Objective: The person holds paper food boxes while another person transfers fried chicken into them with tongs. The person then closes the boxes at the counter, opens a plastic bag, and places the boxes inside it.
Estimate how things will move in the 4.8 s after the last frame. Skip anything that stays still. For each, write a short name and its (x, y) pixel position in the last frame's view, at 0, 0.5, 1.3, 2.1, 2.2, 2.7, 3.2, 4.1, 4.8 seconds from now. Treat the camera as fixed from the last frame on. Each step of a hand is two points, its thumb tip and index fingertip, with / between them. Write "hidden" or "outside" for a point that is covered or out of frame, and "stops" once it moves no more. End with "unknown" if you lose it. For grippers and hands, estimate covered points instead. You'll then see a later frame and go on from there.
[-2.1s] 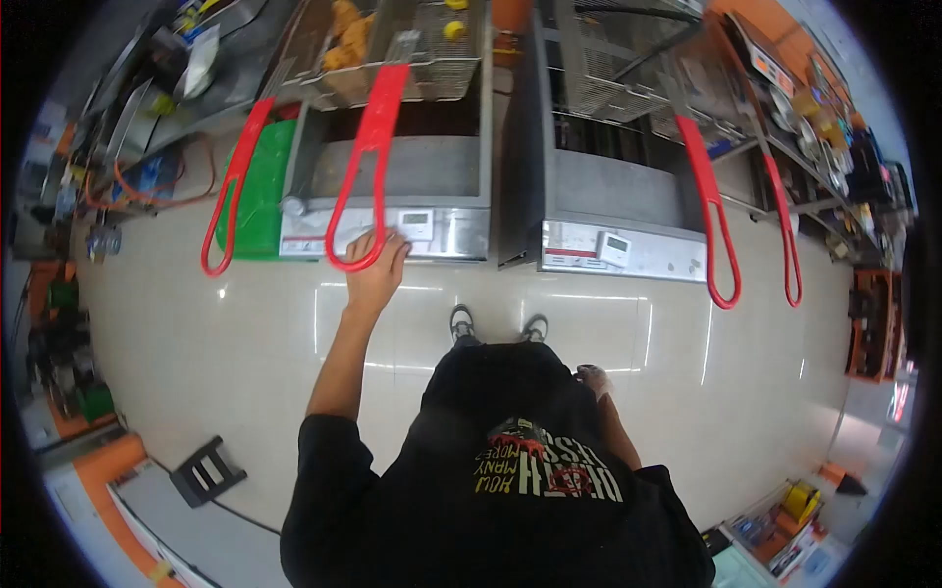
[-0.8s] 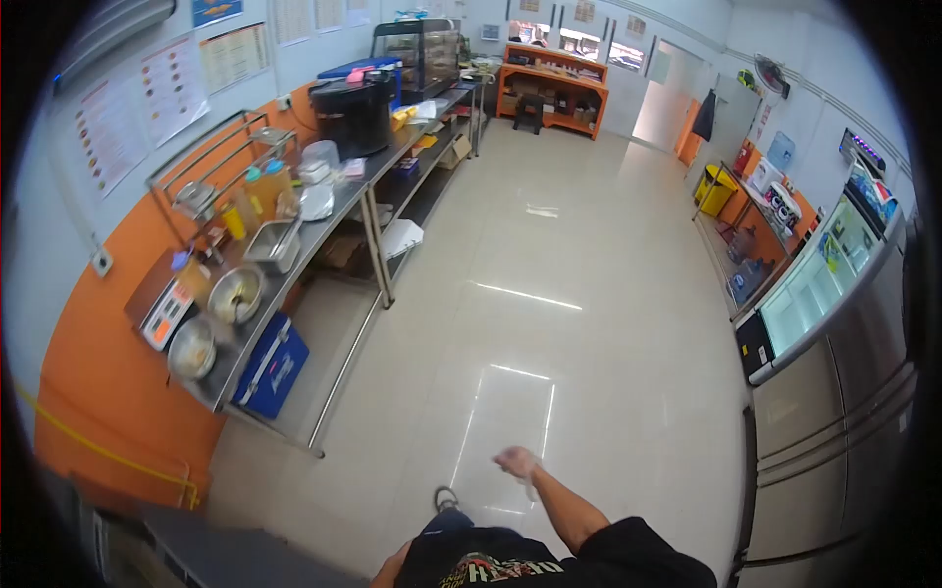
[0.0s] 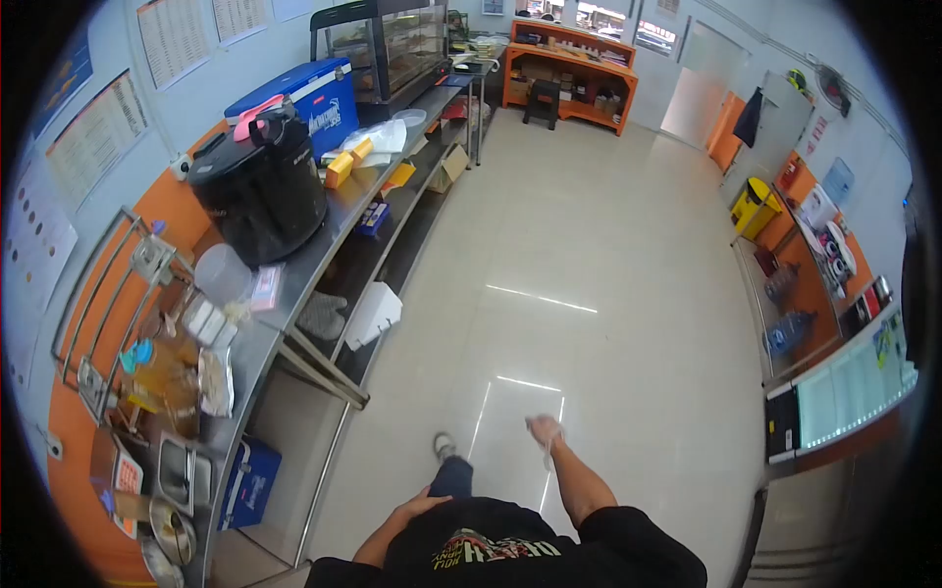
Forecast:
left hand: (452, 494)/(437, 484) (466, 292)/(462, 286) (428, 73)/(416, 69) (454, 64)/(452, 65) (461, 65)/(459, 66) (462, 68)/(457, 72) (485, 58)/(483, 60) (539, 124)/(536, 128) (584, 229)/(580, 236)
right hand: (527, 427)/(530, 430) (562, 399)/(565, 402) (516, 158)/(516, 161) (481, 66)/(482, 65) (479, 61)/(480, 59) (471, 62)/(468, 62) (479, 62)/(476, 63) (526, 118)/(534, 119) (572, 222)/(587, 239)

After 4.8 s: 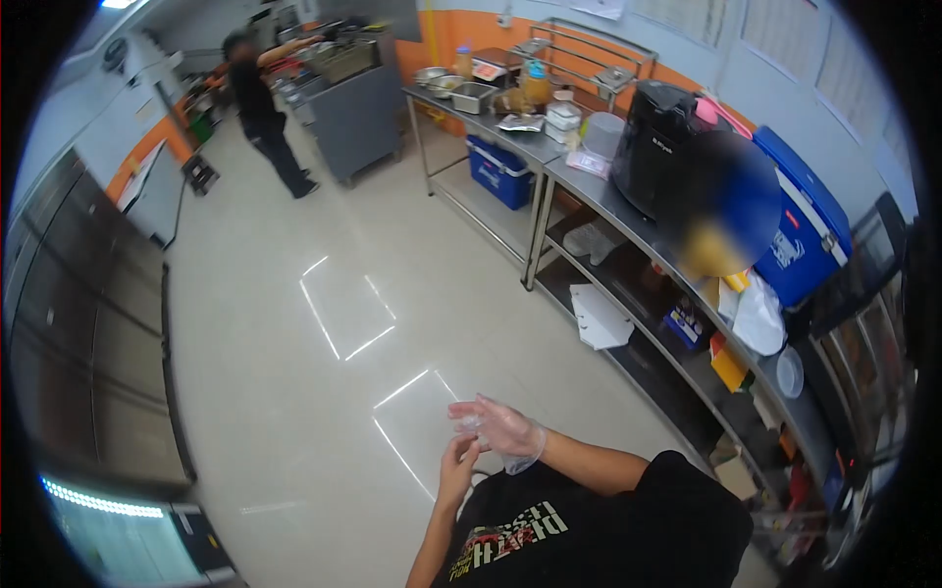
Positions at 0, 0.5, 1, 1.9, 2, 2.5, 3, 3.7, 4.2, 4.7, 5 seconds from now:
white, orange and green paper food box: (711, 244) (711, 244) (711, 244) (711, 244) (711, 244) (705, 245) (633, 239) (432, 182) (351, 143) (307, 120) (293, 114)
white, orange and green paper food box: (738, 273) (738, 273) (738, 273) (738, 273) (738, 273) (738, 273) (738, 273) (573, 206) (370, 127) (334, 122) (318, 109)
left hand: (474, 443)/(475, 439) (357, 280)/(361, 281) (311, 212)/(314, 212) (392, 69)/(404, 51) (453, 74)/(488, 71) (635, 221)/(637, 228) (623, 237)/(631, 242) (420, 178)/(428, 185) (345, 140)/(345, 143) (299, 118)/(301, 122) (282, 113)/(290, 116)
right hand: (478, 397)/(450, 411) (363, 236)/(351, 253) (330, 170)/(320, 181) (552, 229)/(558, 233) (607, 232)/(619, 230) (692, 249)/(695, 248) (754, 262)/(771, 279) (555, 201)/(564, 198) (380, 119)/(381, 111) (334, 111)/(337, 112) (315, 98)/(316, 102)

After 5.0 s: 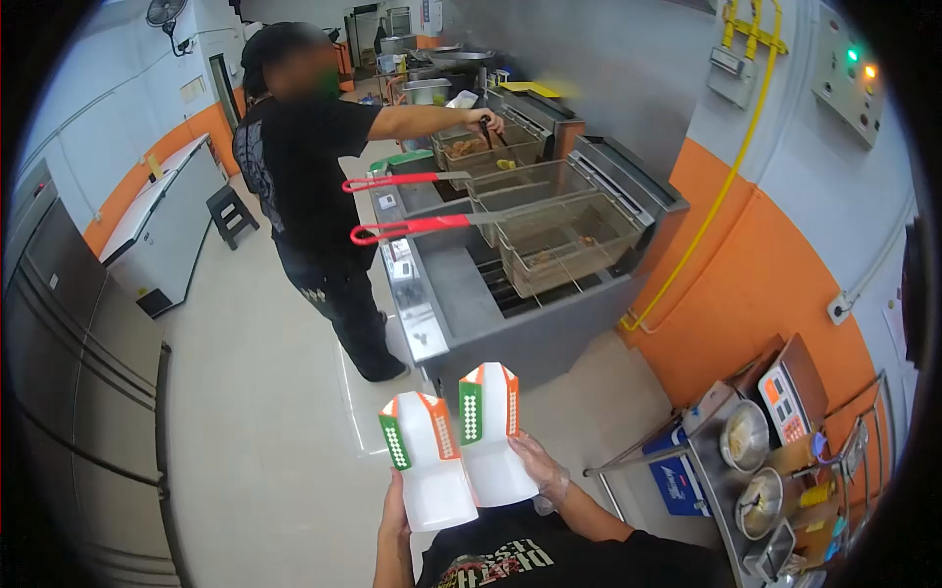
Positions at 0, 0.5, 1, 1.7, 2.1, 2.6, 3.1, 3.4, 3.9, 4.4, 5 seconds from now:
white, orange and green paper food box: (430, 463) (322, 342) (283, 333) (263, 281) (264, 295) (281, 284) (307, 276) (319, 261) (359, 211) (363, 202) (303, 150)
white, orange and green paper food box: (495, 437) (389, 332) (348, 326) (319, 329) (308, 319) (342, 326) (360, 314) (365, 280) (421, 228) (424, 225) (417, 207)
left hand: (398, 469)/(418, 465) (301, 349)/(321, 342) (260, 312)/(288, 322) (240, 276)/(289, 274) (240, 285)/(282, 281) (253, 279)/(298, 295) (282, 276)/(319, 289) (304, 252)/(334, 269) (340, 210)/(364, 213) (348, 204)/(366, 202) (264, 190)/(271, 183)
right hand: (506, 440)/(498, 430) (391, 317)/(389, 325) (346, 313)/(349, 309) (315, 307)/(320, 317) (309, 298)/(313, 306) (342, 323)/(341, 320) (380, 308)/(358, 310) (377, 270)/(359, 271) (419, 228)/(413, 218) (422, 223)/(416, 213) (412, 206)/(404, 193)

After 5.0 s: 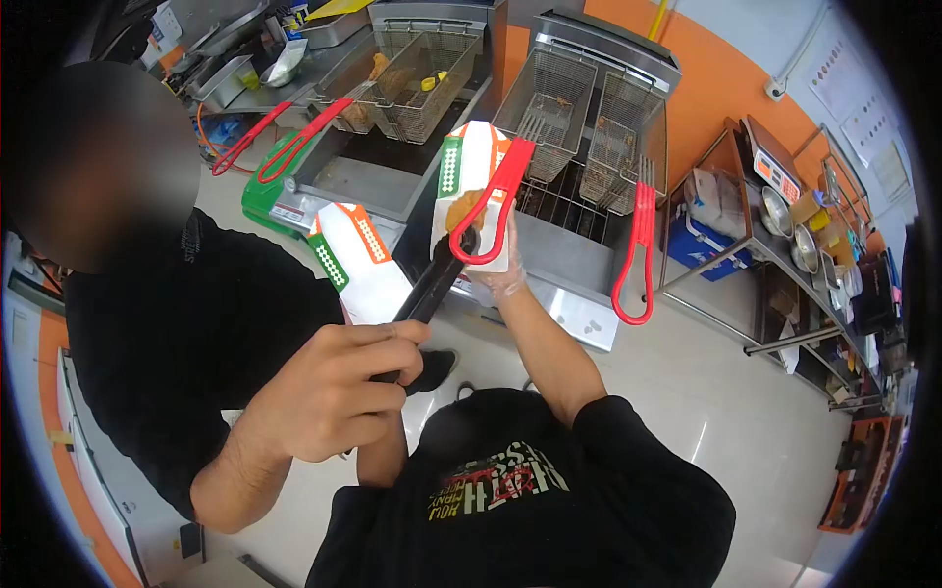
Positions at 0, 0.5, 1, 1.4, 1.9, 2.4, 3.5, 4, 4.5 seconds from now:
white, orange and green paper food box: (361, 266) (368, 263) (386, 273) (384, 271) (385, 252) (390, 232) (384, 227) (389, 233) (383, 235)
white, orange and green paper food box: (474, 197) (484, 209) (493, 221) (489, 231) (514, 230) (528, 245) (523, 266) (527, 272) (527, 273)
left hand: (384, 441)/(365, 409) (314, 343)/(334, 318) (360, 297)/(387, 272) (357, 294)/(384, 271) (365, 274)/(385, 250) (373, 254)/(399, 233) (365, 249)/(391, 226) stops
right hand: (519, 201)/(471, 190) (528, 216)/(483, 203) (529, 229)/(485, 216) (530, 233)/(490, 222) (555, 233)/(514, 222) (565, 252)/(524, 239) (566, 268)/(528, 261) (566, 274)/(529, 263) (566, 277)/(529, 265)

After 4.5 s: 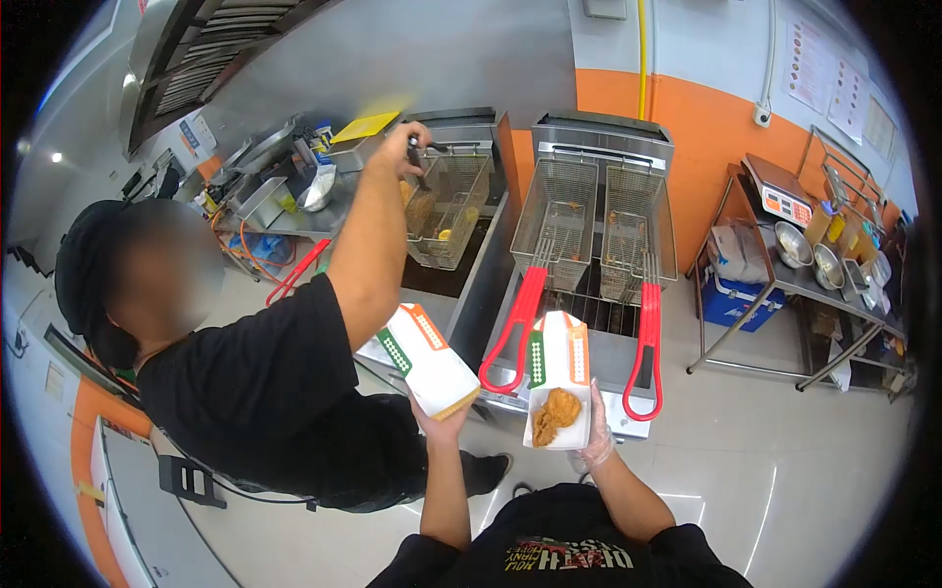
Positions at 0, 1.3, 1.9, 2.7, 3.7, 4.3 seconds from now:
white, orange and green paper food box: (427, 362) (427, 362) (436, 338) (432, 313) (614, 493) (653, 440)
white, orange and green paper food box: (558, 382) (556, 384) (556, 392) (561, 431) (734, 493) (704, 503)
left hand: (411, 380)/(433, 359) (412, 381)/(432, 362) (409, 354)/(432, 334) (407, 332)/(434, 313) (582, 484)/(620, 473) (622, 422)/(646, 449)
right hand: (594, 380)/(559, 375) (591, 382)/(557, 378) (596, 393)/(559, 383) (602, 441)/(569, 428) (741, 492)/(703, 485) (694, 523)/(684, 497)

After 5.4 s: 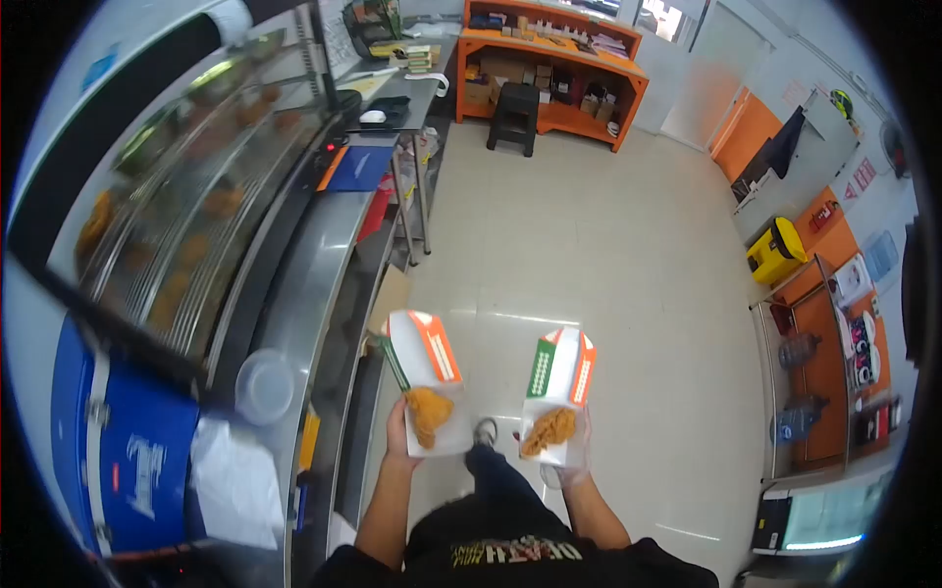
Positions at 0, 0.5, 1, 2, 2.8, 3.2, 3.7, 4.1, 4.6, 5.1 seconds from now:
white, orange and green paper food box: (424, 384) (441, 451) (461, 439) (409, 433) (409, 433) (409, 433) (421, 437) (401, 435) (411, 517) (393, 548)
white, orange and green paper food box: (558, 398) (579, 390) (479, 271) (430, 270) (430, 270) (430, 270) (436, 280) (409, 294) (384, 340) (450, 339)
left hand: (404, 389)/(428, 381) (414, 490)/(445, 461) (481, 522)/(478, 466) outside outside unknown
right hand: (585, 392)/(549, 382) (613, 374)/(557, 380) (529, 206)/(490, 258) outside outside (657, 524)/(642, 510) (593, 228)/(559, 182) (581, 260)/(548, 231) (398, 263)/(349, 153) (524, 184)/(445, 128)

